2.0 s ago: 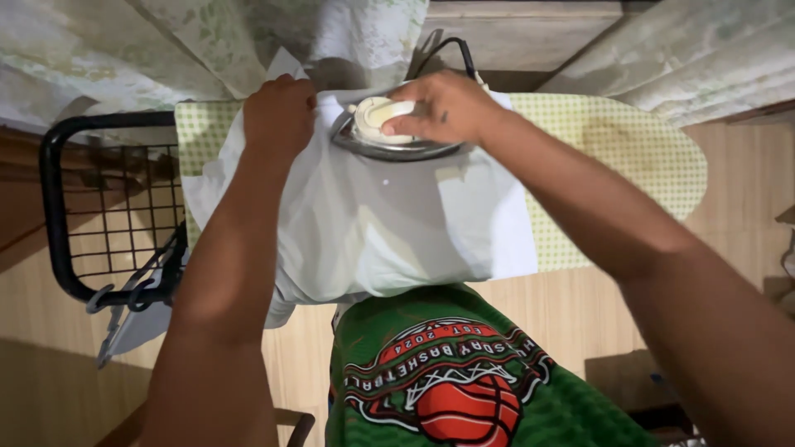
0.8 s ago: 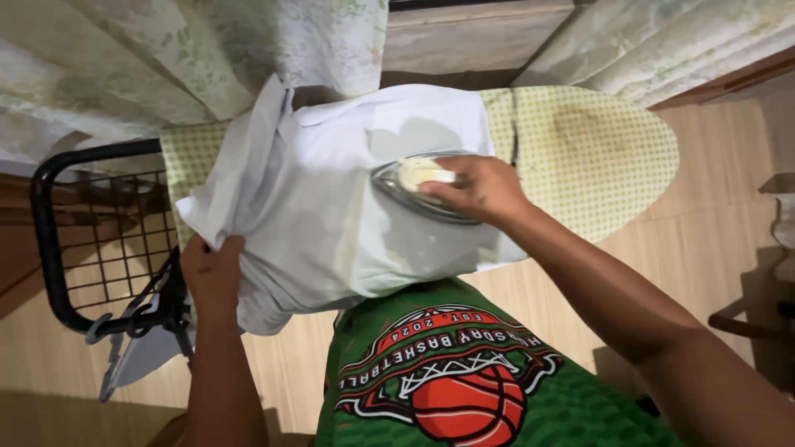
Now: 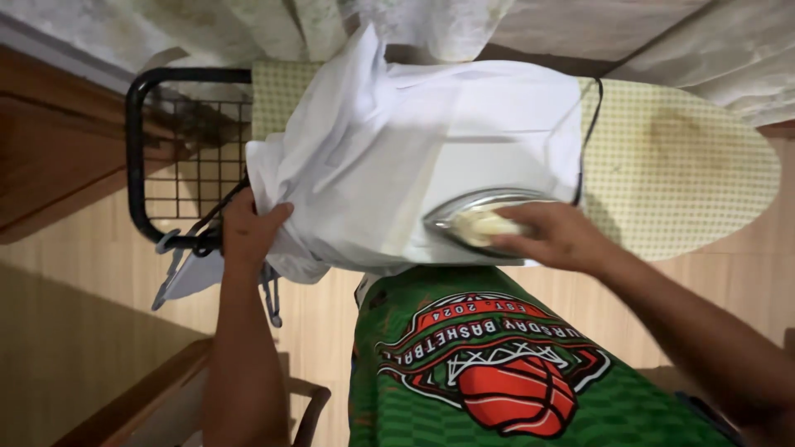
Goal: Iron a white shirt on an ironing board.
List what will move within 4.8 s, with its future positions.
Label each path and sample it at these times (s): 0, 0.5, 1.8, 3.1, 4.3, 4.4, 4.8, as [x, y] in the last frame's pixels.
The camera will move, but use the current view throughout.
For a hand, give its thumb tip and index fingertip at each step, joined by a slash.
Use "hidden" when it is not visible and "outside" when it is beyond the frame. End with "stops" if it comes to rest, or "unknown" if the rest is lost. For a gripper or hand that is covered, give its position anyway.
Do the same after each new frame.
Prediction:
cream and chrome clothes iron: [491, 223] [387, 225] [568, 214] [640, 204] [590, 149] [586, 145] [593, 162]
white shirt: [410, 168] [413, 163] [433, 158] [429, 165] [436, 168] stops
left hand: [289, 207]/[276, 191] [280, 201]/[262, 189] [339, 215]/[308, 183] [315, 212]/[298, 188] [330, 194]/[302, 189] stops
right hand: [499, 243]/[500, 213] [387, 243]/[392, 210] [593, 221]/[590, 205] [646, 199]/[643, 192] [576, 142]/[595, 130] [573, 133]/[593, 122] [592, 139]/[609, 147]

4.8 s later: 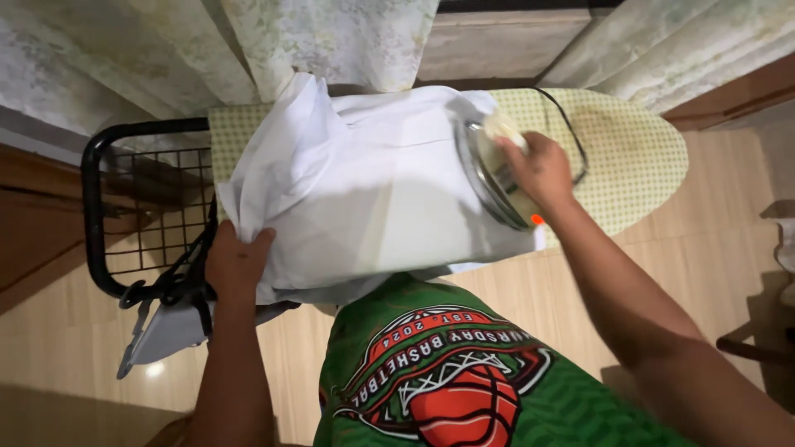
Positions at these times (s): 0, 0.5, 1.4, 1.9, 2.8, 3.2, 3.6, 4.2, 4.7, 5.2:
cream and chrome clothes iron: [499, 168] [600, 193] [697, 139] [697, 139] [697, 139] [697, 139] [697, 139] [556, 163] [443, 190] [541, 169]
white shirt: [373, 189] [377, 190] [375, 197] [388, 196] [391, 192] [401, 193] [398, 190] [389, 188] [371, 188] [389, 189]
left hand: [273, 234]/[245, 237] [275, 233]/[246, 233] [245, 236]/[236, 242] [267, 238]/[255, 225] [282, 216]/[268, 212] [293, 261]/[284, 248] [298, 237]/[282, 229] [289, 214]/[284, 205] [283, 215]/[274, 202] [286, 215]/[277, 201]
right hand: [500, 146]/[520, 150] [602, 174]/[616, 180] [649, 191]/[652, 179] [500, 145]/[511, 152] [533, 205]/[545, 210] [559, 243]/[569, 253] [657, 205]/[671, 185] [584, 162]/[575, 142] [442, 193]/[440, 170] [550, 167]/[543, 146]

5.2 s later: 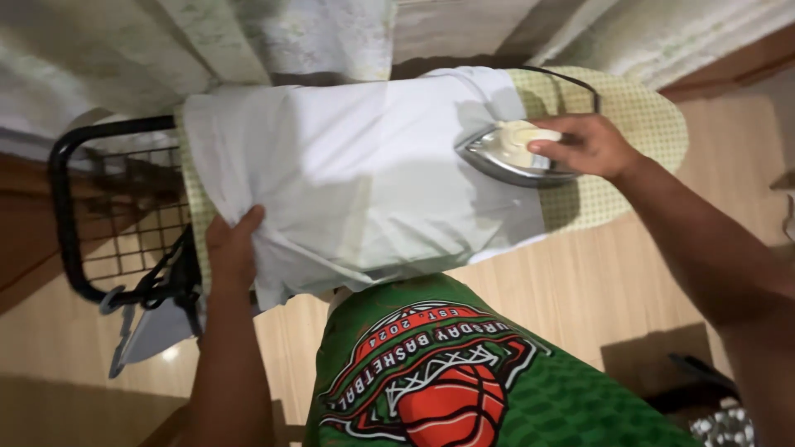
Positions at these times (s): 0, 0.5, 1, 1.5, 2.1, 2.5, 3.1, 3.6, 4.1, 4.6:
cream and chrome clothes iron: [519, 154] [363, 184] [317, 214] [325, 211] [318, 205] [383, 209] [379, 218] [314, 239] [298, 242] [279, 232]
white shirt: [366, 180] [357, 204] [359, 160] [369, 158] [380, 157] [370, 164] [366, 167] [361, 164] [346, 168] [338, 167]
left hand: [257, 211]/[249, 197] [255, 212]/[250, 201] [236, 203]/[238, 203] [244, 191]/[245, 185] [250, 189]/[245, 186] [277, 222]/[258, 211] [272, 245]/[263, 232] [250, 242]/[235, 232] [237, 240]/[220, 229] [215, 221]/[203, 218]
right hand: [531, 151]/[523, 128] [362, 182]/[364, 155] [307, 216]/[308, 188] [315, 203]/[323, 172] [308, 198]/[319, 170] [381, 203]/[381, 172] [390, 223]/[388, 190] [322, 256]/[316, 221] [310, 254]/[306, 221] [287, 238]/[283, 207]

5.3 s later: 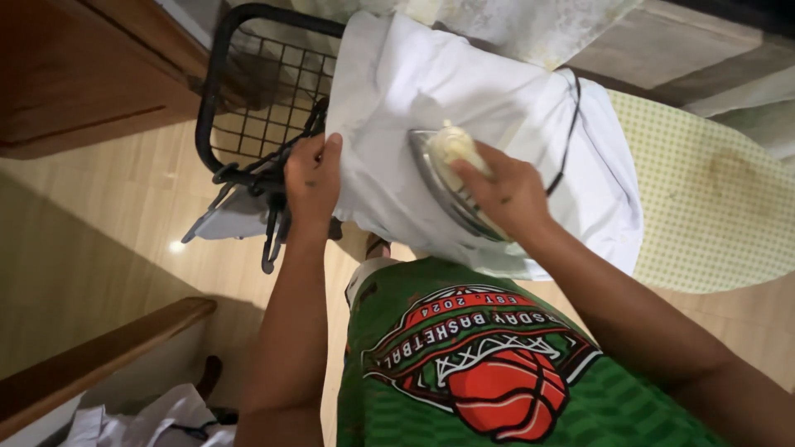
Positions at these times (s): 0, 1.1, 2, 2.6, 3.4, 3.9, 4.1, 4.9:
cream and chrome clothes iron: [457, 178] [447, 164] [476, 187] [448, 177] [462, 197] [468, 198] [584, 201] [729, 203]
white shirt: [484, 139] [489, 137] [481, 139] [479, 141] [481, 143] [468, 144] [468, 160] [470, 168]
left hand: [337, 138]/[332, 140] [372, 96]/[350, 80] [355, 161]/[348, 150] [355, 160]/[348, 146] [356, 159]/[345, 151] [364, 165]/[356, 150] [383, 178]/[375, 165] [345, 148]/[330, 133]
right hand: [449, 167]/[462, 143] [447, 156]/[456, 130] [477, 182]/[487, 157] [446, 163]/[454, 140] [464, 201]/[475, 173] [474, 194]/[479, 170] [599, 194]/[599, 181] [761, 187]/[751, 177]

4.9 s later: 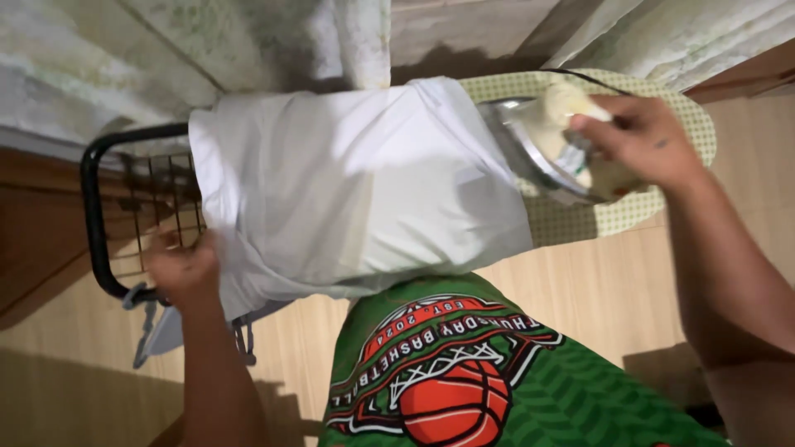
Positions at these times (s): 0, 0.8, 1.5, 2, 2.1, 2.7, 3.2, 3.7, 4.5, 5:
cream and chrome clothes iron: [565, 147] [672, 176] [536, 139] [529, 121] [516, 100] [535, 173] [430, 210] [427, 207] [370, 200] [479, 184]
white shirt: [360, 192] [378, 173] [362, 176] [362, 189] [354, 191] [374, 190] [355, 193] [351, 197] [363, 202] [366, 195]
left hand: [224, 228]/[209, 220] [464, 51]/[465, 54] [288, 166]/[276, 157] [255, 203]/[210, 203] [254, 205]/[216, 205] [235, 227]/[216, 235] [236, 247]/[227, 238] [259, 210]/[219, 187] [256, 183]/[234, 185] [275, 258]/[258, 234]
right hand: [578, 124]/[576, 114] [710, 172]/[704, 163] [551, 129]/[554, 111] [535, 84]/[545, 90] [523, 62]/[535, 71] [552, 177]/[546, 149] [434, 231]/[421, 200] [432, 212]/[429, 181] [369, 205]/[369, 180] [492, 187]/[484, 160]

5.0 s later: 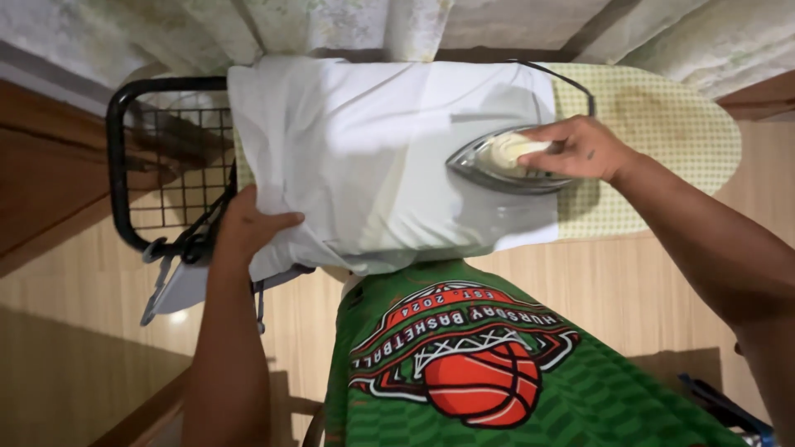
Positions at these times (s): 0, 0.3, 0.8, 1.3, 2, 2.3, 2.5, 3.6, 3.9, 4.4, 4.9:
cream and chrome clothes iron: [512, 160] [423, 197] [396, 213] [417, 207] [388, 211] [402, 203] [401, 204] [363, 212] [428, 193] [393, 209] [580, 128]
white shirt: [391, 164] [392, 158] [396, 150] [406, 144] [409, 145] [413, 142] [414, 142] [410, 141] [406, 142] [393, 148] [396, 152]
left hand: [297, 216]/[279, 190] [289, 218]/[273, 189] [291, 229]/[275, 199] [284, 227]/[272, 199] [285, 233]/[274, 203] [288, 242]/[279, 210] [285, 235]/[273, 207] [281, 237]/[269, 208] [280, 241]/[269, 213] [280, 246]/[270, 218] [303, 200]/[292, 185]
right hand: [526, 163]/[519, 137] [429, 217]/[416, 186] [402, 233]/[389, 202] [424, 223]/[412, 192] [394, 228]/[384, 196] [408, 218]/[403, 186] [412, 220]/[401, 189] [366, 232]/[359, 198] [440, 210]/[428, 177] [389, 231]/[379, 196] [598, 130]/[590, 106]

